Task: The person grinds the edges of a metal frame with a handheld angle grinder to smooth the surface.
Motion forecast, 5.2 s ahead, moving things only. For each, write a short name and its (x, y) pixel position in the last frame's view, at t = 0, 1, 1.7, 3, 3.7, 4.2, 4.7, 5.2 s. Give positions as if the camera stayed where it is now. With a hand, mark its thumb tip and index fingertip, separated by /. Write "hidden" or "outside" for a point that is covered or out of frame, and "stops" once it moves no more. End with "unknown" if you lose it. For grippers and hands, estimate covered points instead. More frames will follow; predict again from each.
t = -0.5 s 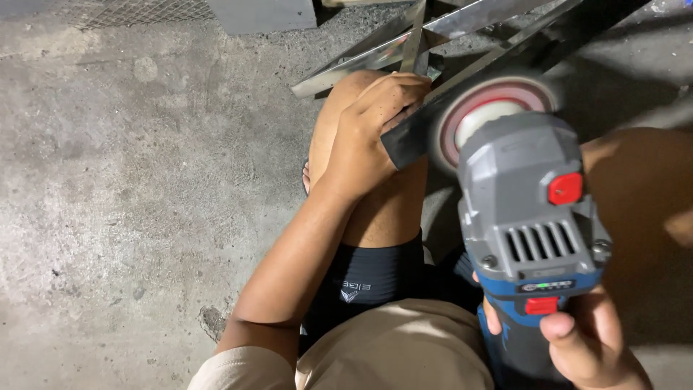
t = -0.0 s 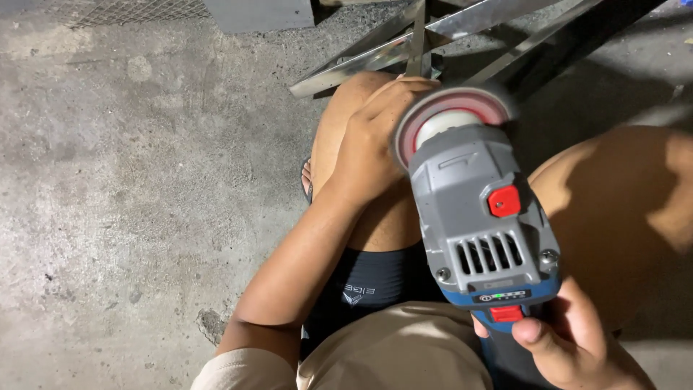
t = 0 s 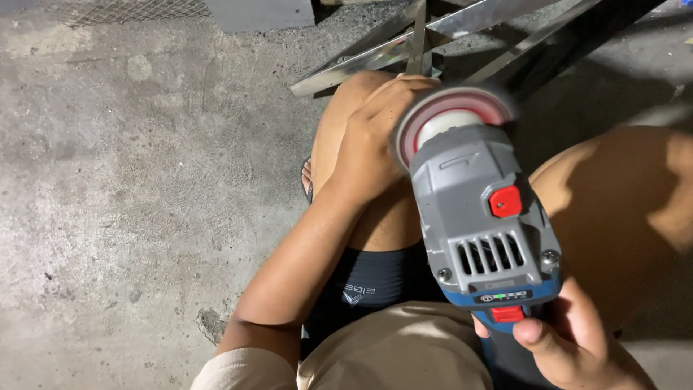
blue and gray angle grinder: (486, 244) (523, 221) (509, 222) (482, 229) (511, 211) (504, 214) (486, 215) (505, 206)
left hand: (447, 129)/(439, 101) (442, 123)/(437, 106) (441, 125)/(433, 110) (433, 129)/(425, 82) (441, 124)/(438, 88) (442, 126)/(433, 85) (434, 131)/(428, 94) (436, 127)/(439, 98)
right hand: (523, 332)/(498, 285) (541, 304)/(520, 247) (536, 304)/(509, 250) (522, 310)/(493, 258) (542, 288)/(506, 234) (539, 292)/(507, 236) (533, 298)/(503, 247) (543, 291)/(518, 252)

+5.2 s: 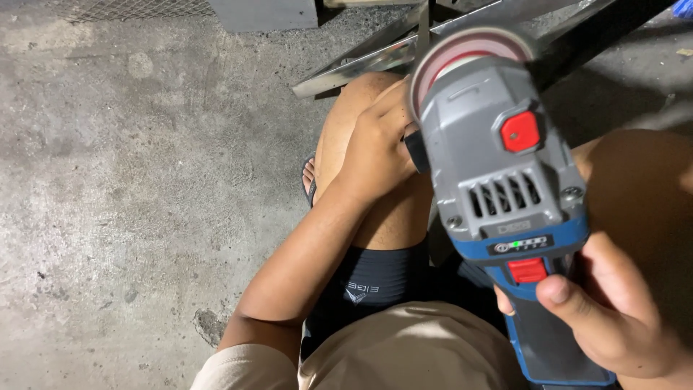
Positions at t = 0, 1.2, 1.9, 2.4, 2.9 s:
blue and gray angle grinder: (507, 208) (545, 193) (532, 201) (540, 195) (564, 183)
left hand: (438, 130)/(441, 102) (440, 126)/(436, 102) (440, 132)/(435, 106) (438, 131)/(433, 107) (451, 137)/(436, 107)
right hand: (546, 291)/(520, 253) (569, 271)/(528, 205) (557, 274)/(523, 217) (553, 273)/(531, 209) (567, 260)/(544, 201)

